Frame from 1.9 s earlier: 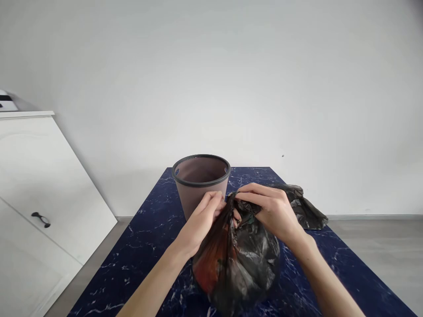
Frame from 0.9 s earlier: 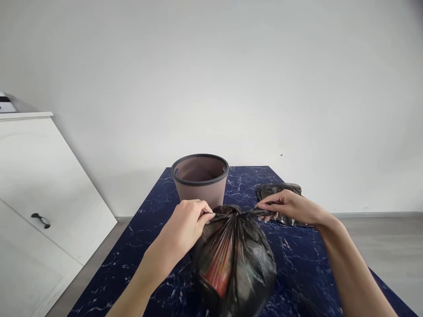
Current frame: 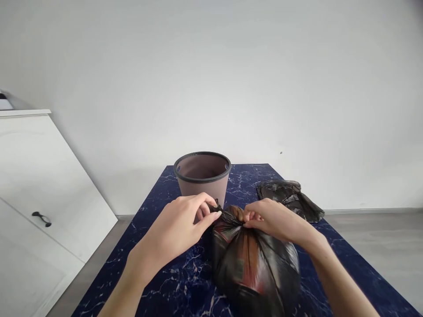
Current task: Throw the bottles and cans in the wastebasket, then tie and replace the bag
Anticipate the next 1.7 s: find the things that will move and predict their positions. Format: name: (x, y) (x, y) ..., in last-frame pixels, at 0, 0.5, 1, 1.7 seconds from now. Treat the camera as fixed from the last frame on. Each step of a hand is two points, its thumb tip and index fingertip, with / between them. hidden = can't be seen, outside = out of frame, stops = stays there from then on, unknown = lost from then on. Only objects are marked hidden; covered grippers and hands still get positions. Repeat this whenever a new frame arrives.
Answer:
filled black trash bag: (255, 264) (311, 275) (344, 259) (349, 259)
left hand: (220, 213)/(219, 209) (204, 188)/(203, 193) (201, 184)/(202, 181) (200, 190)/(202, 178)
right hand: (247, 220)/(247, 226) (317, 235)/(331, 248) (342, 208)/(357, 216) (262, 233)/(260, 227)

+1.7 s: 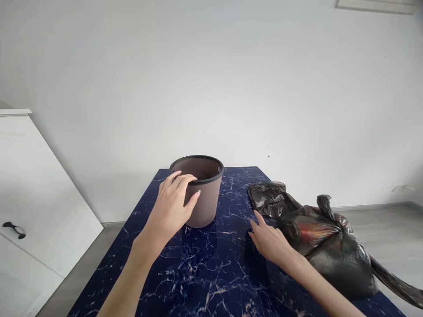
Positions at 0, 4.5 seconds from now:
empty black bin liner: (271, 199) (256, 275)
left hand: (197, 191)/(198, 180) (230, 246)/(222, 253)

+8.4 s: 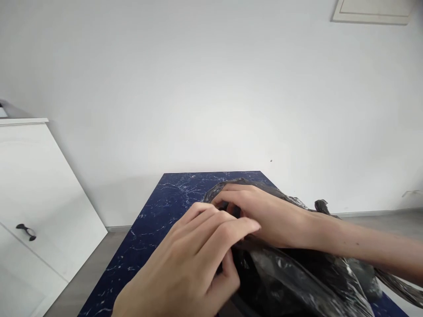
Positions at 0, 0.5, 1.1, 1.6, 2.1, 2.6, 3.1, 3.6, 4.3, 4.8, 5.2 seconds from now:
mauve wastebasket with dark rim: hidden hidden (261, 265) (271, 279) (282, 290) (256, 224) (277, 191) stops
empty black bin liner: (284, 269) (272, 260) (271, 262) (283, 275) (287, 281) (255, 198) (282, 171) (288, 175) stops
left hand: (225, 244)/(256, 241) (179, 256)/(184, 285) (196, 228)/(205, 231) (217, 218)/(224, 216) outside/(226, 200) (223, 250)/(206, 212) (212, 239)/(212, 234) (208, 227)/(210, 226) (213, 232)/(215, 234) stops
right hand: (229, 224)/(217, 220) (240, 194)/(238, 197) (256, 195)/(248, 200) (278, 216)/(275, 216) outside/(295, 279) (261, 223)/(276, 219) (274, 182)/(284, 178) (230, 232)/(227, 220) (227, 232)/(225, 220) (227, 232)/(224, 220) (228, 231)/(227, 216)

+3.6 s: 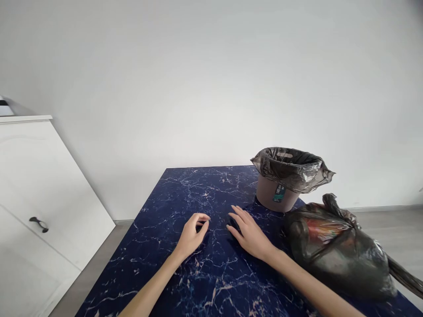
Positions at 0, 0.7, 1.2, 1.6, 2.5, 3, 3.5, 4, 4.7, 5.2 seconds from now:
left hand: (209, 221)/(211, 220) (213, 226)/(215, 228) stops

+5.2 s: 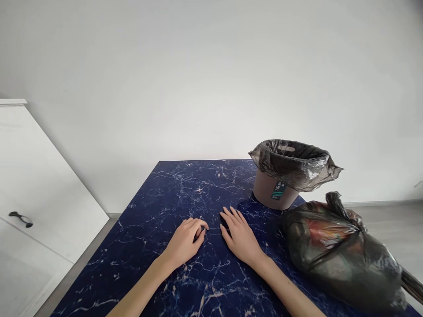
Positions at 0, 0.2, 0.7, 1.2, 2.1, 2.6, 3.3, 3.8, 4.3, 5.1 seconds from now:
filled black trash bag: (340, 251) (340, 251) (340, 251) (340, 251) (340, 251) (340, 251) (253, 238) (217, 237) (218, 233) (222, 238)
left hand: (205, 230)/(208, 231) (205, 230)/(208, 230) (206, 231)/(208, 231) (207, 231)/(208, 231) (206, 231)/(208, 232) (204, 234)/(207, 235) (201, 226)/(202, 226) (195, 218)/(187, 208) (184, 209)/(185, 202) (221, 208)/(229, 211)

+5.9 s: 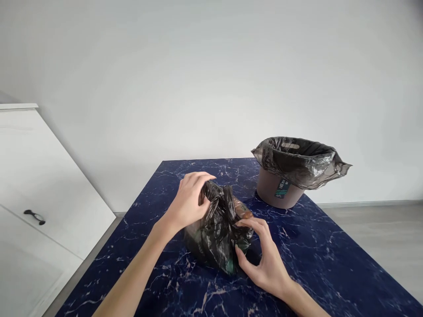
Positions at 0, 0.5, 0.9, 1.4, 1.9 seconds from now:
filled black trash bag: (218, 231) (217, 239) (222, 242) (213, 233) (216, 241)
left hand: (207, 197)/(215, 181) (219, 210)/(215, 203) (221, 207)/(214, 216) (202, 177)/(202, 187) (227, 207)/(224, 207)
right hand: (241, 245)/(240, 224) (246, 248)/(243, 235) (262, 228)/(251, 232) (239, 259)/(242, 267) (236, 240)/(238, 243)

